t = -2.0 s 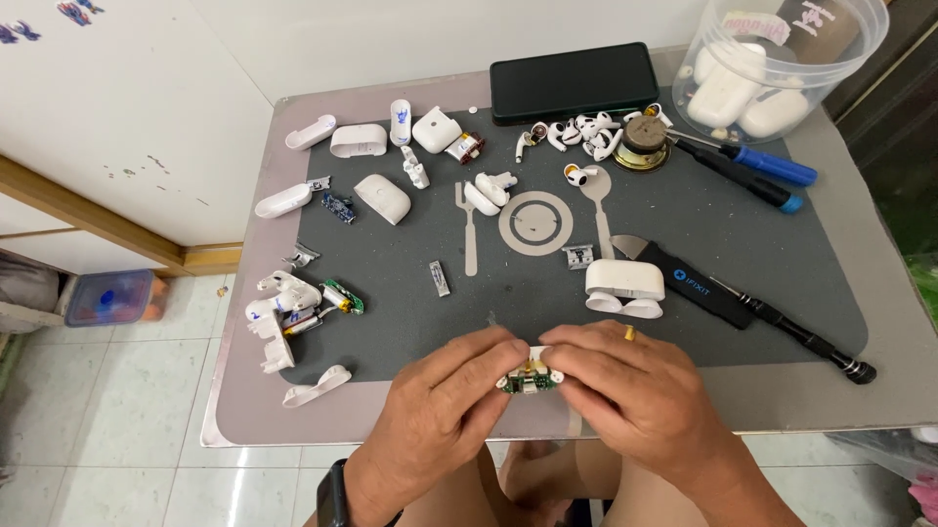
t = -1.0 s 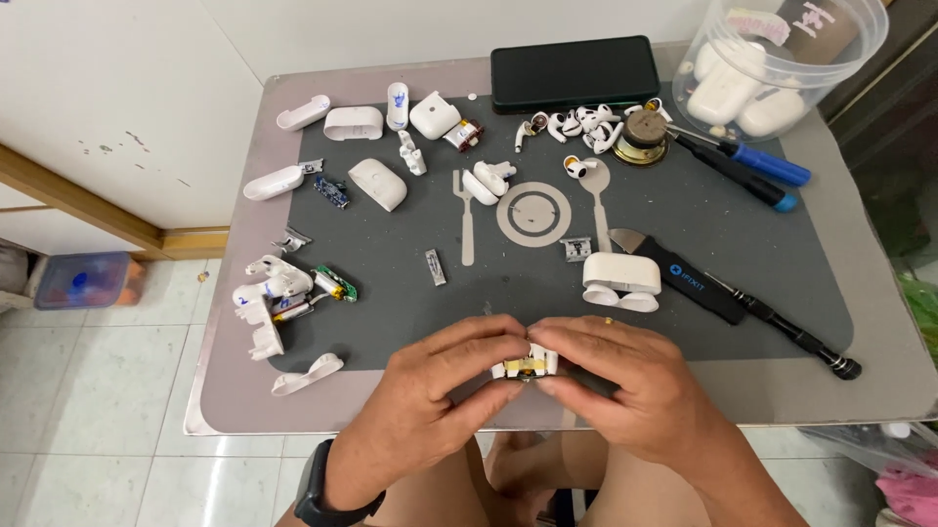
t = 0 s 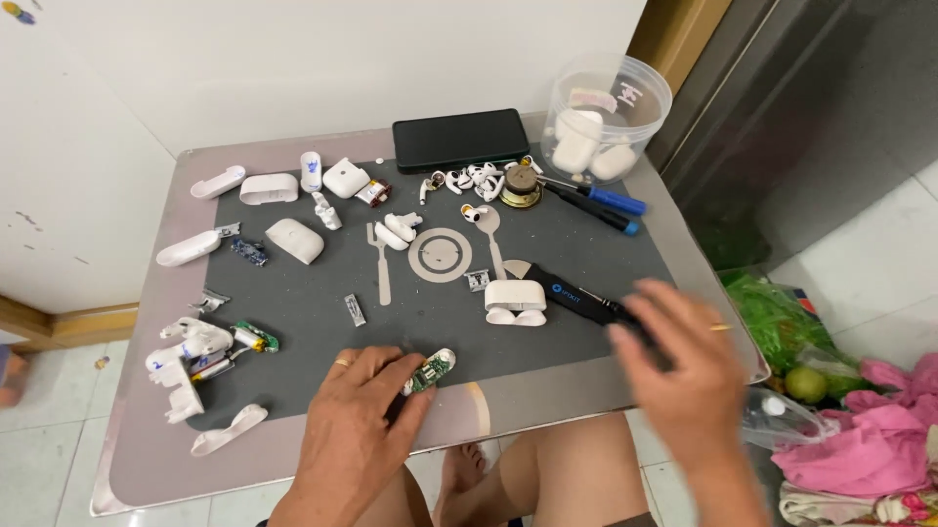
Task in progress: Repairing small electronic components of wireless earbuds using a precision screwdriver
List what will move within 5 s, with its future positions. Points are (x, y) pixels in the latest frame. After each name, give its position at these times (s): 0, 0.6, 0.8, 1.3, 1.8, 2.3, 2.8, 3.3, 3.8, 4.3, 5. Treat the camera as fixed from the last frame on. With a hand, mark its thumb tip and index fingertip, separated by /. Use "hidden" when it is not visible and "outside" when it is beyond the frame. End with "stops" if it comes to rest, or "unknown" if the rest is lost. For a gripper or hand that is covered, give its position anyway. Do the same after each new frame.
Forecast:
black precision screwdriver: (627, 318) (702, 281) (684, 257) (663, 229) (491, 180) (465, 210) (463, 212) (466, 215) (469, 205) stops
left hand: (429, 387)/(419, 357) (427, 379)/(418, 344) (426, 377)/(416, 351) (425, 380)/(411, 335) (420, 377)/(414, 353) (418, 374)/(414, 352) (415, 373)/(410, 351) (382, 291)/(381, 264) (405, 273)/(406, 259) (419, 263)/(424, 252) (417, 263)/(420, 256)
right hand: (619, 326)/(631, 300) (715, 294)/(726, 286) (694, 256)/(691, 247) (655, 226)/(661, 183) (494, 165)/(504, 137) (465, 202)/(467, 170) (463, 206)/(466, 170) (464, 205)/(470, 167) (474, 198)/(480, 154) stops

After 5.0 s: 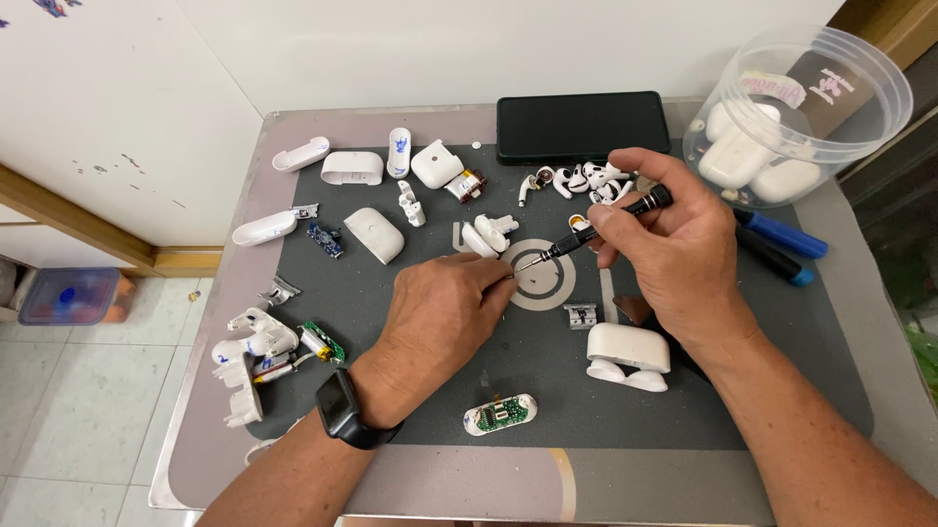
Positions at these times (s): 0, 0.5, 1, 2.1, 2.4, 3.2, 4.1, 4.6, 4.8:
black precision screwdriver: (596, 230) (590, 239) (627, 246) outside outside outside outside outside outside
left hand: (508, 280)/(512, 270) (506, 279)/(504, 279) (519, 290)/(523, 269) outside/(494, 507) outside/(504, 501) (473, 476)/(482, 435) (479, 507)/(496, 467) (485, 505)/(497, 470) (486, 495)/(496, 461)
right hand: (599, 213)/(618, 157) (586, 234)/(603, 173) (629, 230)/(655, 167) outside outside outside/(671, 498) outside outside outside

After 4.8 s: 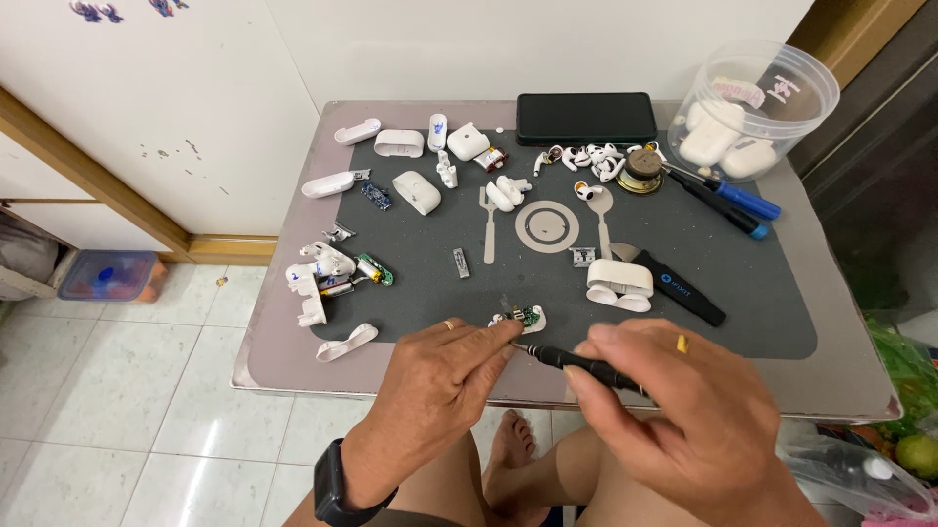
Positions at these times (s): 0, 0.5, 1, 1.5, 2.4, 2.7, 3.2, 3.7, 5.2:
white earbud case insert with green circuit board: (519, 321) (519, 321) (514, 321) (514, 322) (516, 319) (516, 318) (515, 321) (506, 325) (495, 332)
black precision screwdriver: (594, 367) (583, 349) (580, 325) (590, 320) (585, 326) (585, 324) (553, 313) (513, 297) hidden
left hand: (511, 349)/(519, 321) (505, 344)/(508, 316) (508, 337)/(495, 302) (502, 335)/(502, 309) (505, 335)/(501, 308) (507, 333)/(500, 303) (506, 332)/(501, 305) (504, 334)/(502, 309) (482, 341)/(502, 330)
right hand: (574, 367)/(602, 333) (563, 351)/(591, 309) (580, 331)/(592, 275) (598, 328)/(634, 263) (590, 336)/(624, 272) (588, 335)/(619, 273) (559, 319)/(543, 264) (506, 313)/(482, 298) (490, 298)/(454, 293)

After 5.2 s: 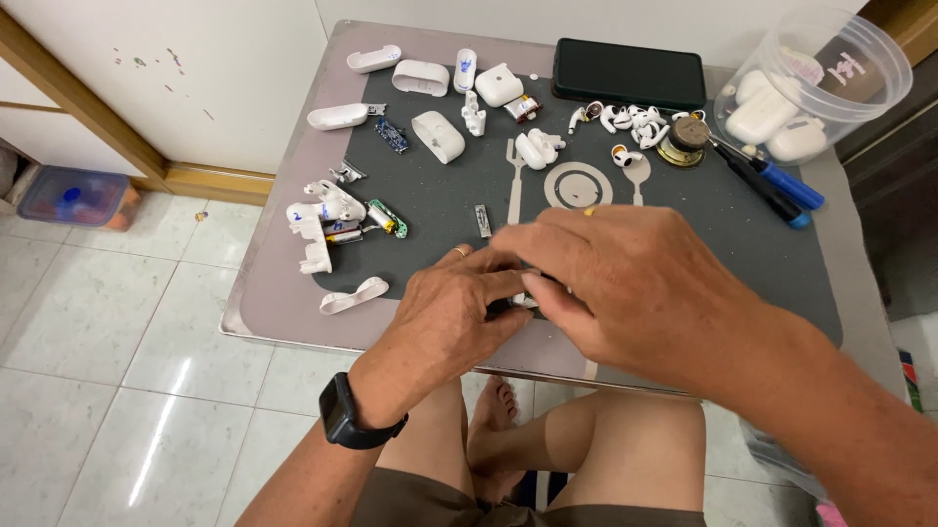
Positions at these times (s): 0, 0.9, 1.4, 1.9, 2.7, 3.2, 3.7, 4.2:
white earbud case insert with green circuit board: (525, 299) (529, 299) (532, 295) (545, 284) hidden hidden hidden hidden
left hand: (510, 307)/(533, 297) (521, 306)/(527, 292) (518, 305)/(534, 278) (522, 301)/(523, 294) (526, 301)/(522, 305) (524, 303)/(517, 305) (530, 300)/(516, 309) (535, 297)/(514, 314)
right hand: (542, 261)/(504, 252) (533, 269)/(522, 243) (538, 256)/(499, 225) (520, 271)/(486, 216) (540, 245)/(526, 243) (541, 253)/(504, 228) (562, 248)/(510, 224) (577, 231)/(543, 228)

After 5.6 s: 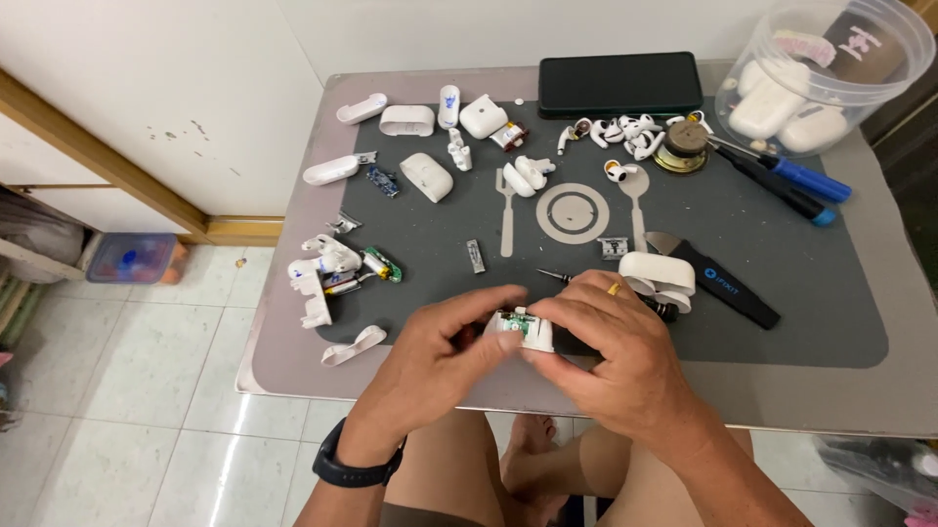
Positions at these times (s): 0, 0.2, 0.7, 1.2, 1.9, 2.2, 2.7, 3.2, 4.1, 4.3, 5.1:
white earbud case insert with green circuit board: (519, 329) (521, 335) (520, 343) (511, 344) (510, 340) (509, 341) (513, 342) (505, 350) (498, 335) stops
black precision screwdriver: (608, 294) (608, 294) (608, 294) (608, 294) (619, 304) (625, 317) (667, 308) (652, 323) (665, 312) (667, 312) (745, 339)
left hand: (517, 336)/(527, 297) (527, 364)/(534, 305) (522, 363)/(532, 323) (523, 365)/(525, 328) (523, 350)/(525, 317) (521, 347)/(525, 308) (517, 346)/(525, 318) (530, 357)/(523, 318) (505, 335)/(510, 296) (505, 343)/(511, 294) (516, 339)/(517, 323)
right hand: (528, 331)/(541, 315) (531, 328)/(540, 319) (528, 341)/(539, 326) (529, 342)/(528, 314) (618, 324)/(638, 303) (622, 322)/(643, 322) (665, 321)/(680, 301) (656, 338)/(653, 322) (668, 317)/(675, 308) (675, 329)/(682, 302) (790, 359)/(778, 331)

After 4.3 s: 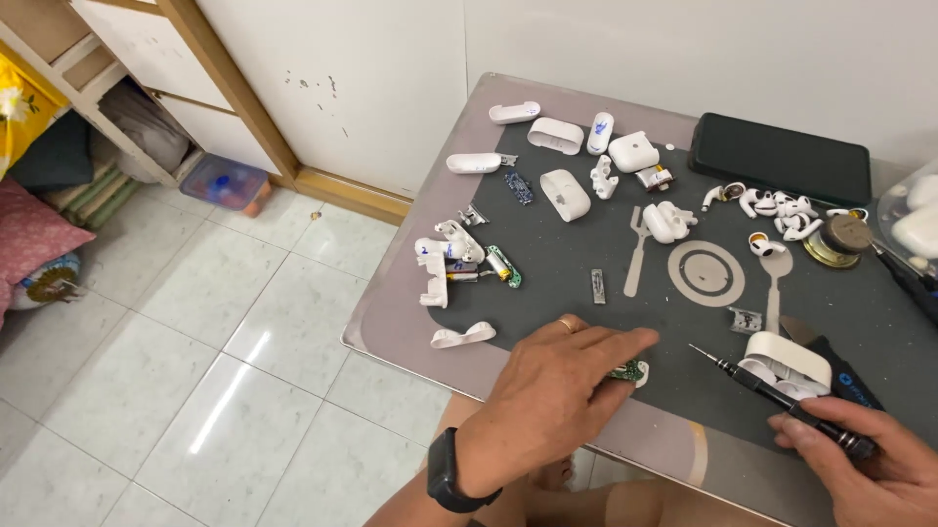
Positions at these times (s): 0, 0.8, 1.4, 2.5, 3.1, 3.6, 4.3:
white earbud case insert with green circuit board: (623, 373) (618, 369) (620, 368) (629, 362) (625, 363) (634, 371) (641, 366)
black precision screwdriver: (781, 398) (884, 456) outside (936, 393) (921, 398) (920, 399) (935, 406)
left hand: (621, 377)/(649, 333) (628, 377)/(633, 361) (624, 377)/(637, 359) (628, 374)/(646, 339) (620, 378)/(637, 331) (631, 382)/(642, 343) (630, 376)/(651, 341)
right hand: (789, 420)/(803, 394) (936, 494)/(925, 461) outside outside/(923, 395) (930, 425)/(924, 399) (928, 425)/(922, 399) outside

